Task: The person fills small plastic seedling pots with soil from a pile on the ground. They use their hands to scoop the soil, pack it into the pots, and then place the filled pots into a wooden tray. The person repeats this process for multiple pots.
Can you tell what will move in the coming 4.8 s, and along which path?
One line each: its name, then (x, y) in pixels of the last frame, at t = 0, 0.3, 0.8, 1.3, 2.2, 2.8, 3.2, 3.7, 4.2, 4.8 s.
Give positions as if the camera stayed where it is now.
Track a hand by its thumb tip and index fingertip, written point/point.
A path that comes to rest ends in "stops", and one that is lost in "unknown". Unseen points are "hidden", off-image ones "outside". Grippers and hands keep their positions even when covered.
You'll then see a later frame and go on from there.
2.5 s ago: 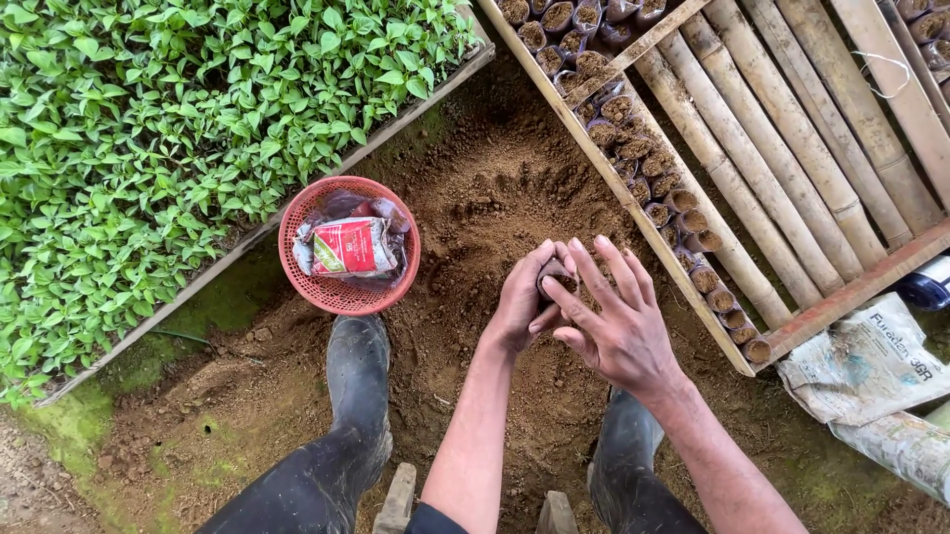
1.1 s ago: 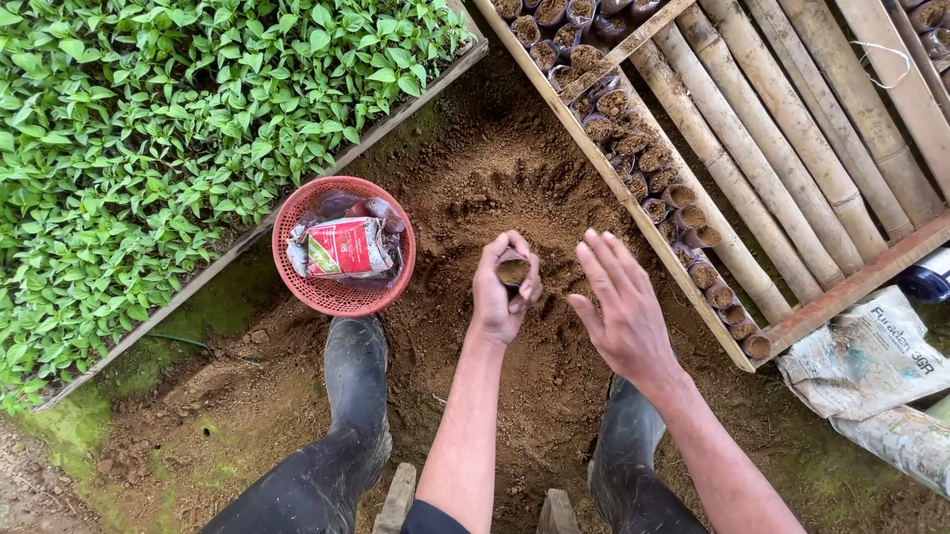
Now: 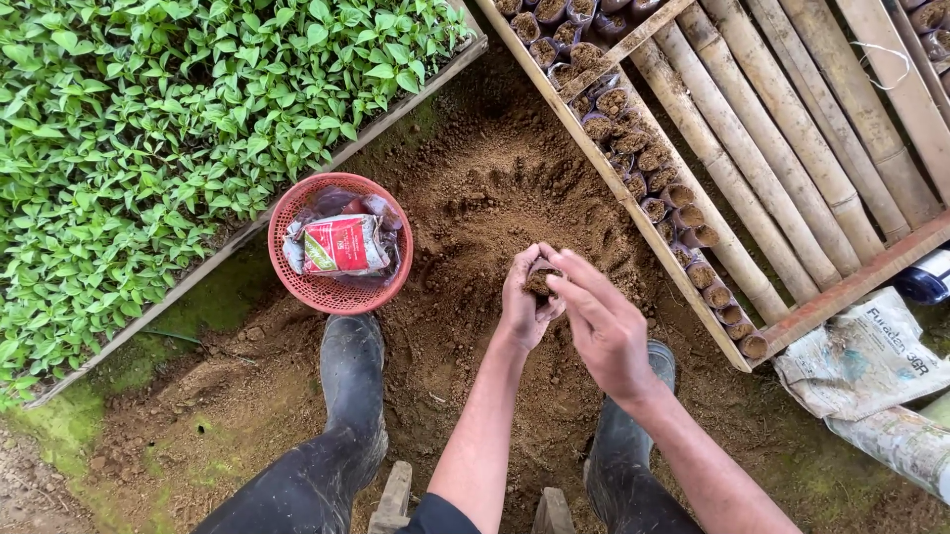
small plastic seedling pot: (543, 282) (545, 279) (545, 276) (545, 282) (550, 278) (546, 281) (481, 267) (508, 273) (546, 276) (543, 275)
left hand: (534, 247)/(556, 263) (529, 241)/(550, 261) (533, 245)/(556, 258) (538, 242)/(562, 265) (543, 242)/(562, 263) (543, 249)/(562, 269) (477, 236)/(495, 253) (502, 245)/(519, 259) (540, 242)/(559, 262) (540, 240)/(562, 257)
right hand: (564, 295)/(545, 280) (532, 322)/(520, 286) (544, 318)/(542, 272) (556, 320)/(553, 273) (541, 333)/(534, 279) (557, 321)/(541, 268) (547, 327)/(518, 299) (558, 288)/(555, 277) (596, 286)/(595, 270) (545, 324)/(549, 261)

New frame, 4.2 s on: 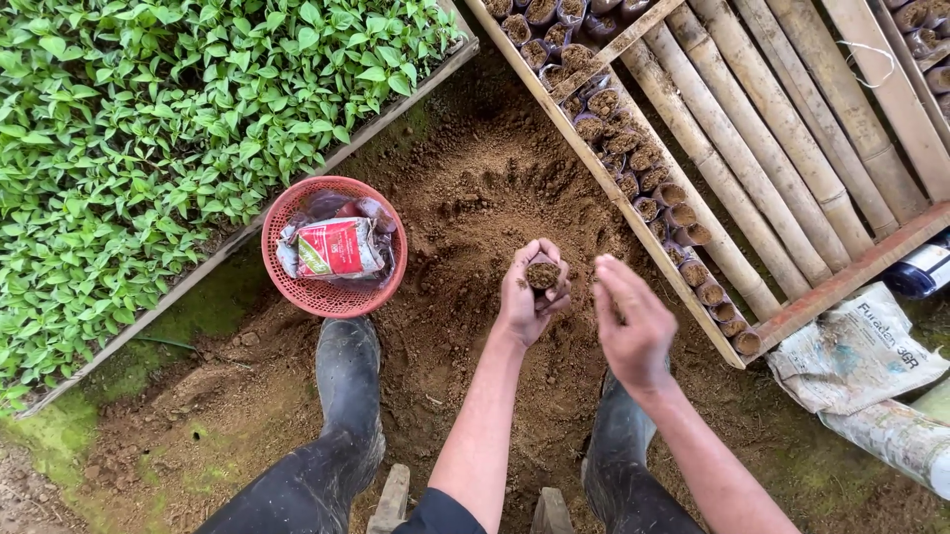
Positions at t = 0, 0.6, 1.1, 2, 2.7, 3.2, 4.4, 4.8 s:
small plastic seedling pot: (542, 276) (539, 275) (540, 280) (540, 282) (538, 282) (481, 259) (548, 280) (545, 278)
left hand: (536, 242)/(554, 262) (536, 240)/(558, 257) (536, 245)/(556, 266) (537, 248)/(556, 270) (534, 249)/(554, 269) (473, 224)/(494, 242) (545, 248)/(564, 266) (535, 256)/(557, 274)
right hand: (591, 286)/(590, 269) (541, 324)/(545, 261) (544, 325)/(538, 266) (555, 323)/(546, 271) (542, 324)/(533, 271) (558, 336)/(521, 307) (569, 292)/(568, 277) (529, 328)/(524, 276)

